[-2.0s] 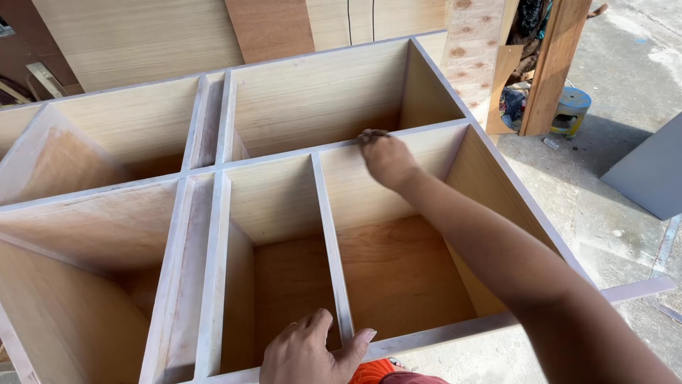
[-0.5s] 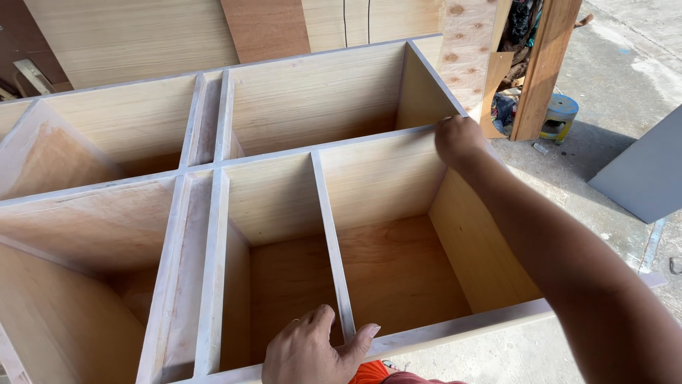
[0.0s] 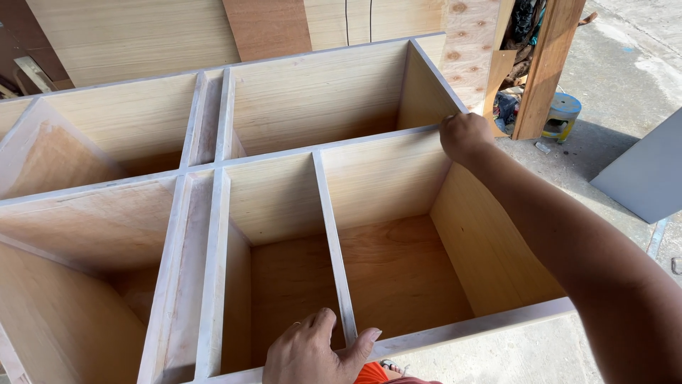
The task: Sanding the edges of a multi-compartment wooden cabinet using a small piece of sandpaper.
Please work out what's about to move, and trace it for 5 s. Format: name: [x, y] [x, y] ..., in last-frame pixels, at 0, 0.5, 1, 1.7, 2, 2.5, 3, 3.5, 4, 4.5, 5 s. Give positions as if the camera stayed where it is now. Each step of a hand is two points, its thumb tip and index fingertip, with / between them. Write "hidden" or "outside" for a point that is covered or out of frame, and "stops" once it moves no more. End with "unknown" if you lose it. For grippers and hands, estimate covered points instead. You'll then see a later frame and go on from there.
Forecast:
small gray sandpaper piece: [456, 116] [471, 120] [462, 126] [463, 121] [467, 121] [465, 118] [454, 125] [445, 126] [444, 122] [442, 120] [383, 132]
right hand: [457, 133]/[454, 133] [478, 132]/[465, 129] [474, 143]/[453, 134] [480, 135]/[457, 123] [479, 134]/[462, 127] [476, 132]/[464, 123] [458, 140]/[443, 137] [458, 147]/[440, 143] [459, 138]/[446, 132] [456, 137]/[445, 125] [389, 151]/[376, 142]

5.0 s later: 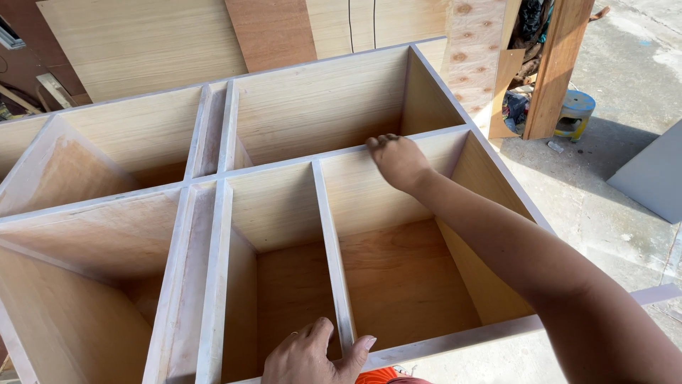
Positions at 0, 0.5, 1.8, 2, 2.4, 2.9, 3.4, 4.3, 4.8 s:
small gray sandpaper piece: [384, 139] [413, 133] [352, 145] [361, 145] [335, 149] [468, 122] [311, 152] [428, 124] [238, 165]
right hand: [390, 157]/[377, 149] [417, 153]/[402, 146] [366, 164]/[344, 158] [376, 162]/[347, 153] [353, 165]/[325, 161] [489, 137]/[468, 125] [338, 162]/[319, 162] [445, 129]/[429, 126] [265, 163]/[250, 168]

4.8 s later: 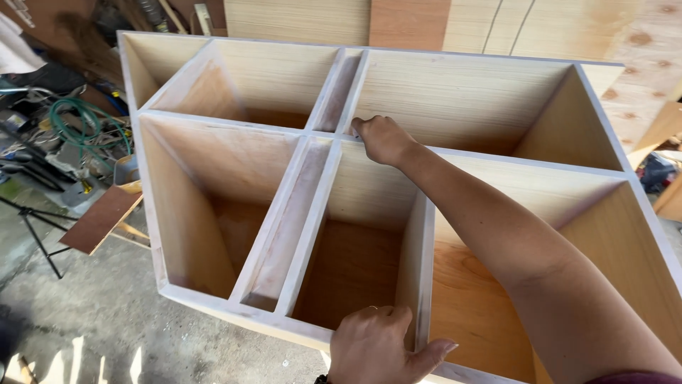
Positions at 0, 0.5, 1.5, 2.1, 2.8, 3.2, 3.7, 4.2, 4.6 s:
small gray sandpaper piece: [357, 132] [460, 148] [343, 144] [577, 170] [347, 142] [386, 151] [589, 174] [387, 149] [338, 148]
left hand: [452, 341]/[392, 343] [442, 342]/[389, 343] [449, 342]/[387, 349] [442, 349]/[385, 345] [452, 343]/[392, 345] [442, 343]/[390, 344] [437, 347]/[383, 345] [446, 350]/[390, 347] [445, 347]/[386, 353]
right hand: [383, 139]/[366, 139] [485, 158]/[463, 151] [374, 150]/[350, 150] [593, 182]/[580, 167] [377, 151]/[351, 148] [407, 156]/[394, 156] [620, 189]/[596, 177] [421, 159]/[402, 157] [370, 153]/[349, 155]

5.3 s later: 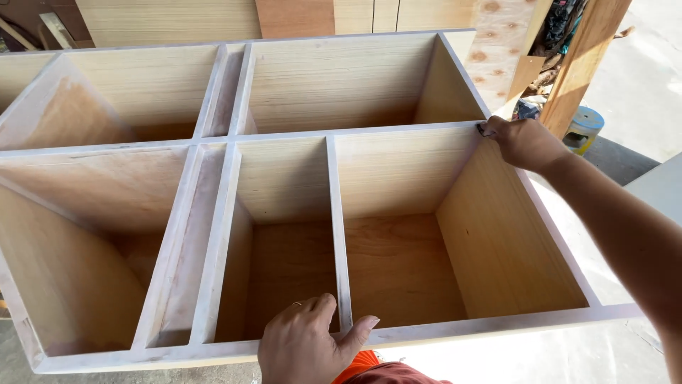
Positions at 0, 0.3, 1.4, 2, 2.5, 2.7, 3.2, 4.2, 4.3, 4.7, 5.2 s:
small gray sandpaper piece: [486, 129] [366, 134] [398, 139] [407, 131] [234, 147] [217, 151] [325, 139] [261, 145] [231, 149] [266, 142] [474, 124]
right hand: [497, 135]/[485, 126] [378, 137]/[368, 136] [411, 143]/[396, 140] [425, 139]/[409, 130] [264, 153]/[243, 153] [246, 157]/[225, 156] [346, 141]/[329, 138] [290, 151]/[266, 145] [262, 155]/[239, 152] [299, 144]/[272, 145] [493, 134]/[479, 124]

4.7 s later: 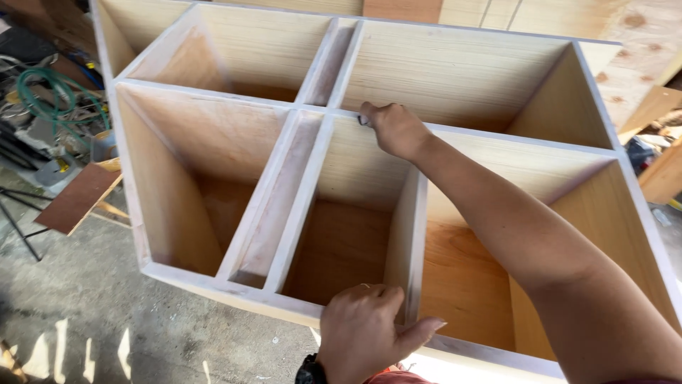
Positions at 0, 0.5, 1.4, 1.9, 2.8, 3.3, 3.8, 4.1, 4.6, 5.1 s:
small gray sandpaper piece: [363, 118] [594, 148] [344, 116] [401, 126] [481, 136] [353, 141] [421, 173] [439, 200] [416, 212] [406, 174]
left hand: [440, 320]/[384, 323] [435, 323]/[380, 320] [442, 327]/[385, 323] [439, 325]/[385, 321] [441, 324]/[385, 320] [444, 320]/[387, 326] [444, 312]/[389, 324] [441, 310]/[391, 324] [443, 330]/[399, 325] [428, 315]/[393, 325]
right hand: [395, 128]/[368, 123] [616, 164]/[600, 149] [370, 130]/[345, 117] [435, 140]/[408, 130] [503, 154]/[487, 141] [357, 133]/[350, 137] [429, 156]/[428, 156] [449, 185]/[442, 181] [425, 203]/[407, 188] [418, 166]/[396, 156]

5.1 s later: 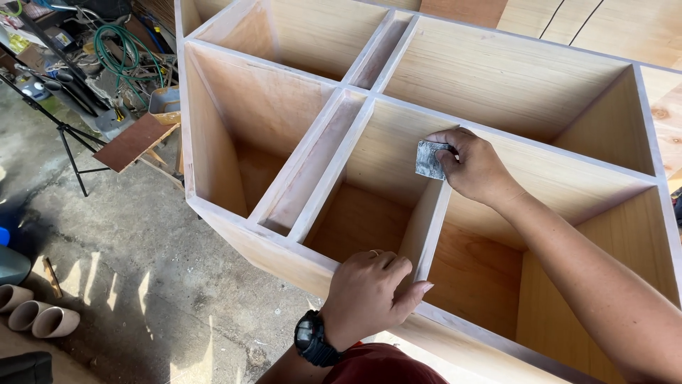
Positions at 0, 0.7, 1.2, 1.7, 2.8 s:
small gray sandpaper piece: [432, 160] [403, 71] [377, 91] [388, 93] [392, 85]
left hand: [428, 281]/[393, 286] [224, 195]/[219, 198] [217, 175]/[206, 178] [218, 174]/[205, 187] [242, 193]/[220, 197]
right hand: [445, 154]/[426, 141] [413, 75]/[404, 65] [381, 104]/[378, 91] [383, 103]/[393, 104] [393, 94]/[391, 93]

